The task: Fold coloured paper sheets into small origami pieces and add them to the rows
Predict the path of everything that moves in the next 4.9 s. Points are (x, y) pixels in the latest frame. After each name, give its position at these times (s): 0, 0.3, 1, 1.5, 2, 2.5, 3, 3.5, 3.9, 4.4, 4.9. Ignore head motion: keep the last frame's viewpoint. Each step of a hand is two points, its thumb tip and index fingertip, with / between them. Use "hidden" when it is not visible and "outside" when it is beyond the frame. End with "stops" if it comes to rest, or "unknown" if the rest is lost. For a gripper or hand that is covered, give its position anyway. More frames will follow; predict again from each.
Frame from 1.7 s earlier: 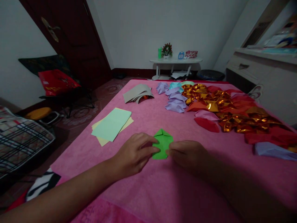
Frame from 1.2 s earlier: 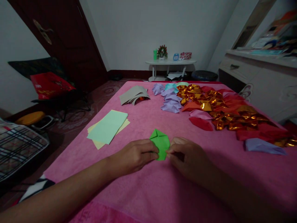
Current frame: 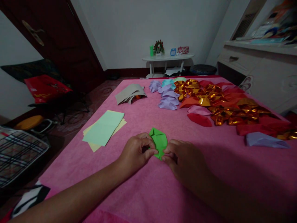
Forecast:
bright green origami piece: (159, 142) (159, 143) (158, 143) (159, 142) (159, 140) (160, 141) (158, 143) (156, 144) (156, 143) (153, 143) (161, 144)
left hand: (158, 151)/(155, 153) (159, 151)/(155, 153) (158, 150)/(156, 153) (157, 149)/(156, 153) (160, 150)/(160, 149) (159, 149)/(160, 151) (160, 147)/(157, 132) (150, 140)/(159, 137) (160, 131)/(163, 128) (155, 136)/(151, 134) (155, 141)/(151, 138)
right hand: (167, 156)/(168, 158) (167, 156)/(161, 150) (166, 150)/(164, 148) (166, 150)/(164, 154) (166, 150)/(163, 153) (165, 159)/(158, 159) (164, 158)/(162, 162) (164, 158)/(165, 161) (165, 155)/(161, 162) (162, 151)/(159, 157) (178, 145)/(177, 149)

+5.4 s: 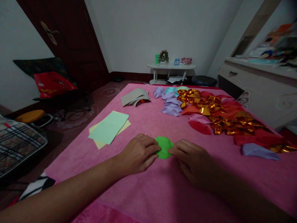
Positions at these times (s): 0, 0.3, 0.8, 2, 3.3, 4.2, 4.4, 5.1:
bright green origami piece: (164, 147) (164, 147) (164, 148) (163, 145) (162, 142) (164, 140) (165, 145) (165, 136)
left hand: (157, 156)/(162, 151) (154, 155)/(163, 149) (154, 153)/(159, 151) (159, 155)/(168, 150) (155, 141)/(152, 142) (165, 138)/(162, 145) (164, 139)/(160, 149) (159, 133)/(162, 134)
right hand: (182, 159)/(172, 158) (179, 158)/(171, 156) (178, 154)/(172, 137) (173, 151)/(169, 154) (171, 143)/(172, 143) (169, 138)/(169, 148) (168, 138)/(170, 151) (174, 134)/(174, 133)

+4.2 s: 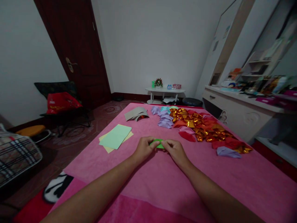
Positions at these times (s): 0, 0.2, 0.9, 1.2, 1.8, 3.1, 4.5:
left hand: (160, 141)/(158, 148) (160, 142)/(157, 150) (156, 137)/(158, 139) (159, 143)/(159, 138) (159, 144)/(159, 138) (159, 142)/(161, 138) (154, 140)/(151, 144)
right hand: (163, 141)/(163, 150) (162, 142)/(164, 152) (166, 138)/(167, 139) (168, 137)/(166, 138) (161, 144)/(162, 139) (165, 143)/(164, 138) (165, 139)/(166, 143)

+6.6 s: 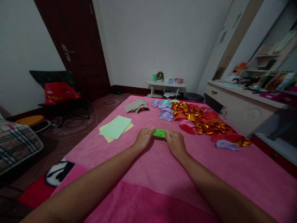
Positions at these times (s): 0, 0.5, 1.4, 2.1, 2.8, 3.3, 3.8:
bright green origami piece: (159, 133) (160, 132) (158, 124) (161, 125) (178, 117) (175, 121) (163, 104)
left hand: (155, 127)/(151, 137) (154, 127)/(150, 137) (151, 126)/(153, 133) (153, 129)/(155, 129) (158, 129)/(161, 130) (159, 132)/(160, 137) (168, 130)/(164, 134)
right hand: (167, 132)/(166, 140) (167, 130)/(167, 140) (171, 128)/(167, 130) (169, 131)/(167, 131) (175, 127)/(173, 131) (175, 130)/(175, 137) (170, 106)/(173, 113)

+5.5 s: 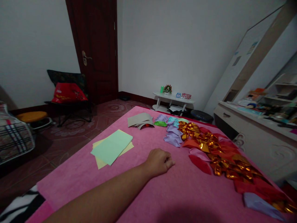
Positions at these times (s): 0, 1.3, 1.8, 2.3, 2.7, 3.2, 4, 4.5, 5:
left hand: (175, 163)/(169, 164) (174, 162)/(169, 164) (174, 161)/(169, 163) (171, 163)/(169, 163) (126, 162)/(122, 149) (113, 160)/(111, 154) (111, 155)/(108, 157) (108, 154)/(103, 157) (106, 154)/(97, 159)

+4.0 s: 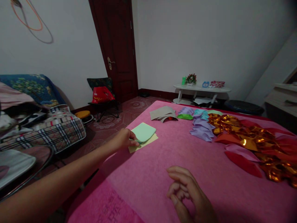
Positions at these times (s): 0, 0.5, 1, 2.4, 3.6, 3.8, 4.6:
left hand: (139, 144)/(136, 145) (137, 142)/(132, 144) (134, 142)/(128, 145) unknown
right hand: (176, 191)/(170, 179) (176, 192)/(170, 177) (175, 193)/(168, 180) (175, 199)/(165, 182) (173, 200)/(163, 182) (174, 199)/(164, 182) (176, 199)/(166, 180)

